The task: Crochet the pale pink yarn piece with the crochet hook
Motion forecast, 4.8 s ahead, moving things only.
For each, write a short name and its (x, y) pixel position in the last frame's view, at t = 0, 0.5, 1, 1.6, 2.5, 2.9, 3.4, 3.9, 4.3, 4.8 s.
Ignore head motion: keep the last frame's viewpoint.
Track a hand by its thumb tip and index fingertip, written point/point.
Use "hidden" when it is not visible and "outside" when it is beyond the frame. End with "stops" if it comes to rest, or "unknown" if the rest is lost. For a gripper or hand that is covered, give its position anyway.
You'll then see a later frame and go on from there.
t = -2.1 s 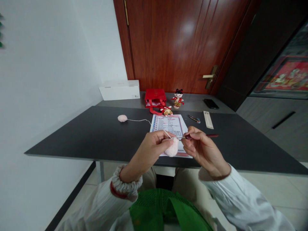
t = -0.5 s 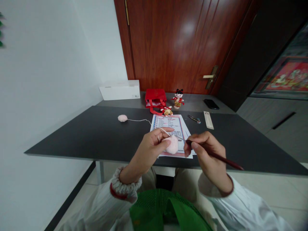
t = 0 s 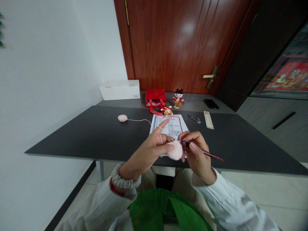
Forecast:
pale pink crochet piece: (176, 150) (181, 157) (189, 151) (178, 146) (172, 151) (171, 151) (168, 144) (173, 145) (172, 141) (169, 143)
crochet hook with dark red handle: (198, 150) (194, 145) (191, 141) (197, 143) (199, 141) (204, 143) (199, 158) (196, 161) (188, 161) (202, 156)
left hand: (178, 147)/(169, 121) (166, 128)/(170, 129) (166, 136)/(170, 144) (175, 141)/(171, 121) (174, 147)/(170, 126) (173, 147)/(169, 128) (167, 139)/(166, 123) (173, 143)/(170, 125) (175, 136)/(168, 118) (170, 139)/(167, 123)
right hand: (190, 143)/(186, 143) (190, 144)/(188, 145) (194, 140)/(193, 141) (188, 141)/(186, 140) (186, 141)/(187, 144) (187, 144)/(190, 147) (181, 149)/(180, 154) (180, 151)/(174, 149) (177, 147)/(170, 147) (185, 152)/(184, 151)

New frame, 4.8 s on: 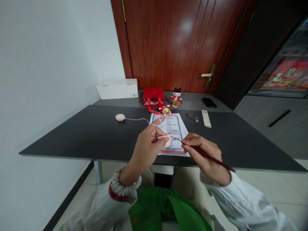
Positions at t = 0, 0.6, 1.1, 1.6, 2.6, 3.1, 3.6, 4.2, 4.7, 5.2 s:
pale pink crochet piece: (167, 141) (168, 148) (173, 145) (173, 145) (165, 158) (169, 156) (172, 151) (170, 147) (170, 139) (173, 147)
crochet hook with dark red handle: (202, 153) (207, 150) (191, 139) (188, 164) (203, 148) (193, 142) (199, 142) (211, 151) (201, 166) (193, 163)
left hand: (169, 137)/(166, 120) (168, 146)/(170, 148) (175, 143)/(175, 139) (178, 139)/(178, 137) (170, 155)/(177, 143) (174, 154)/(179, 143) (177, 150)/(180, 137) (172, 145)/(175, 139) (173, 138)/(173, 140) (176, 144)/(177, 147)
right hand: (185, 150)/(183, 149) (189, 150)/(189, 153) (184, 137)/(186, 139) (177, 149)/(171, 146) (191, 153)/(190, 151) (189, 143)/(188, 144) (187, 140)/(188, 143) (188, 146)/(193, 151) (183, 153)/(183, 157) (178, 152)/(173, 156)

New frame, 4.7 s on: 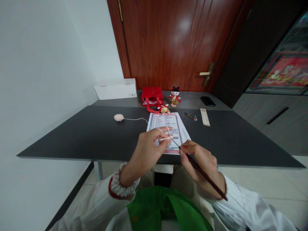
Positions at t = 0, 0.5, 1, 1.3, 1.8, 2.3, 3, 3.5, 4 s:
pale pink crochet piece: (168, 141) (171, 149) (171, 152) (172, 149) (171, 147) (173, 145) (173, 144) (170, 138) (167, 143)
crochet hook with dark red handle: (198, 168) (191, 165) (193, 166) (193, 165) (193, 166) (194, 165) (191, 164) (200, 153) (204, 148)
left hand: (171, 140)/(171, 142) (174, 146)/(175, 149) (176, 149)/(173, 142) (171, 139)/(169, 137) (158, 133)/(164, 137) (166, 141)/(171, 128) (177, 143)/(170, 123) (173, 135)/(164, 116) (167, 142)/(169, 134)
right hand: (181, 155)/(181, 159) (177, 154)/(171, 157) (179, 153)/(175, 157) (180, 151)/(178, 152) (180, 151)/(177, 153) (180, 150)/(179, 152) (178, 150)/(174, 152) (183, 145)/(184, 145) (186, 144)/(188, 148)

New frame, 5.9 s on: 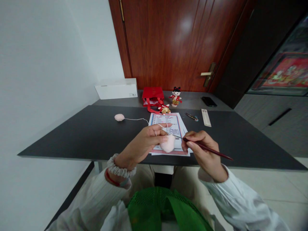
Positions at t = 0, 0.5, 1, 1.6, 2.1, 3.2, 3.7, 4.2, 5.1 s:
pale pink crochet piece: (167, 144) (163, 156) (167, 146) (165, 143) (166, 134) (170, 138) (164, 143) (166, 146) (171, 148)
crochet hook with dark red handle: (202, 146) (202, 148) (196, 142) (205, 152) (195, 164) (200, 150) (203, 146) (196, 140) (197, 156)
left hand: (171, 139)/(173, 126) (165, 151)/(174, 142) (170, 145)/(171, 142) (167, 140)/(167, 139) (169, 136)/(170, 137) (170, 137)/(169, 136) (166, 141)/(165, 141) (168, 144)/(168, 143) (172, 142)/(174, 128)
right hand: (187, 143)/(189, 142) (189, 152)/(191, 150) (185, 140)/(187, 142) (185, 145)/(186, 149) (180, 151)/(178, 154) (181, 144)/(183, 144) (185, 143)/(187, 146) (185, 140)/(190, 144) (183, 149)/(184, 146)

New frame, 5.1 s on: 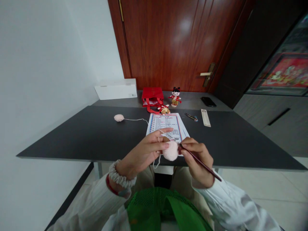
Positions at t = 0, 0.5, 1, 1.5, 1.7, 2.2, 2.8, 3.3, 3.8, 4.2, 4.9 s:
pale pink crochet piece: (171, 151) (166, 152) (162, 159) (161, 160) (161, 161) (166, 155) (165, 148) (164, 143) (169, 153) (165, 144) (164, 147)
crochet hook with dark red handle: (196, 159) (197, 151) (199, 151) (195, 151) (192, 148) (197, 146) (201, 160) (188, 171) (191, 168) (188, 168) (201, 161)
left hand: (171, 146)/(174, 131) (170, 146)/(167, 123) (166, 156)/(173, 135) unknown
right hand: (182, 152)/(184, 150) (186, 150)/(187, 148) (187, 153)/(187, 152) (188, 154)/(189, 153) (185, 149)/(187, 150) (183, 146)/(186, 149) (180, 152)/(183, 156) (176, 157)/(173, 161) (176, 156)/(172, 159) (176, 156)/(172, 160) (182, 154)/(183, 159)

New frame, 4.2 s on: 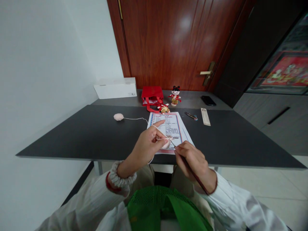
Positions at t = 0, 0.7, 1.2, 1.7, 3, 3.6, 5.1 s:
pale pink crochet piece: (166, 143) (165, 146) (169, 148) (168, 151) (166, 149) (166, 148) (168, 159)
crochet hook with dark red handle: (189, 167) (202, 160) (193, 145) (197, 150) (201, 149) (203, 159) (197, 144)
left hand: (170, 140)/(169, 128) (166, 145)/(168, 144) (173, 147)/(175, 132) (171, 147)/(174, 133) (169, 148)/(167, 146) (169, 147)/(167, 145) (169, 155)/(177, 140)
right hand: (177, 155)/(173, 159) (183, 154)/(184, 159) (180, 143)/(183, 147) (184, 149)/(185, 148) (183, 146)/(186, 149) (183, 150)/(186, 155) (189, 145)/(192, 146)

